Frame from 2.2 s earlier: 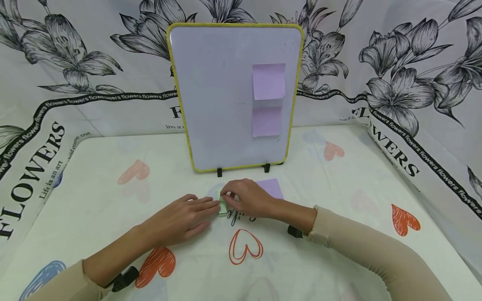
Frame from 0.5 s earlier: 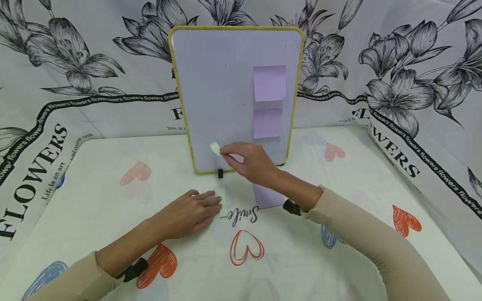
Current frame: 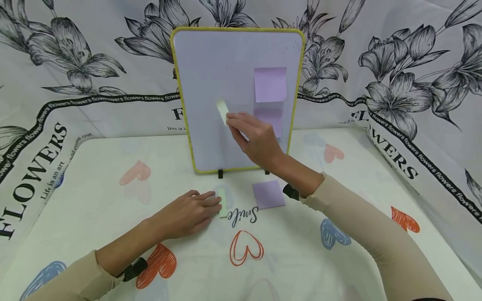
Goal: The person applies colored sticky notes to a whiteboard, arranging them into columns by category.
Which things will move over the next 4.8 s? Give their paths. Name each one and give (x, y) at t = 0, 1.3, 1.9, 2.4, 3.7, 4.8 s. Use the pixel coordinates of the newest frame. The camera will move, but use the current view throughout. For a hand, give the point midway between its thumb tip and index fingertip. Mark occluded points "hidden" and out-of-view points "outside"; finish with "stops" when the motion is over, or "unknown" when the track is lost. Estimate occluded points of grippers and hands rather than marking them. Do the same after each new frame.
narrow light green sticky note: (224, 113) (229, 81) stops
left hand: (210, 213) (211, 214) (212, 213) (216, 154) (218, 86) (217, 90)
right hand: (223, 124) (225, 92) (224, 95) (226, 95) (228, 85) (225, 90)

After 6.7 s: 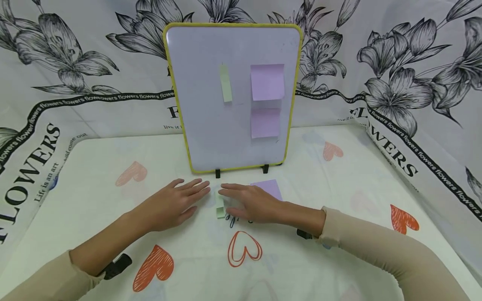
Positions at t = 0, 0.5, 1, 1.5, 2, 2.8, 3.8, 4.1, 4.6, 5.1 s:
narrow light green sticky note: (220, 200) (220, 200) (218, 203) (218, 203) (216, 196) (221, 137) (228, 120) stops
left hand: (195, 199) (200, 216) (203, 217) (205, 219) (205, 219) (205, 220) (204, 220) (204, 220) (205, 192) (214, 131)
right hand: (217, 202) (212, 206) (210, 207) (211, 208) (209, 201) (217, 151) (222, 134) stops

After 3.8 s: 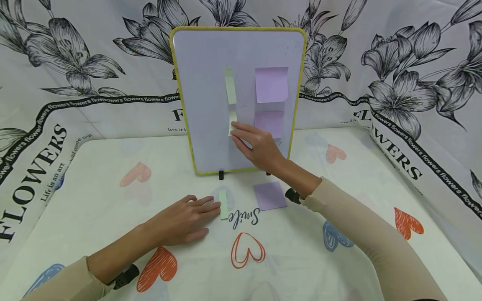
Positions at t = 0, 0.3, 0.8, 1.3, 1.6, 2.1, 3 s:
left hand: (208, 221) (208, 221) (209, 193) (218, 133) (221, 128) (220, 129) (222, 135)

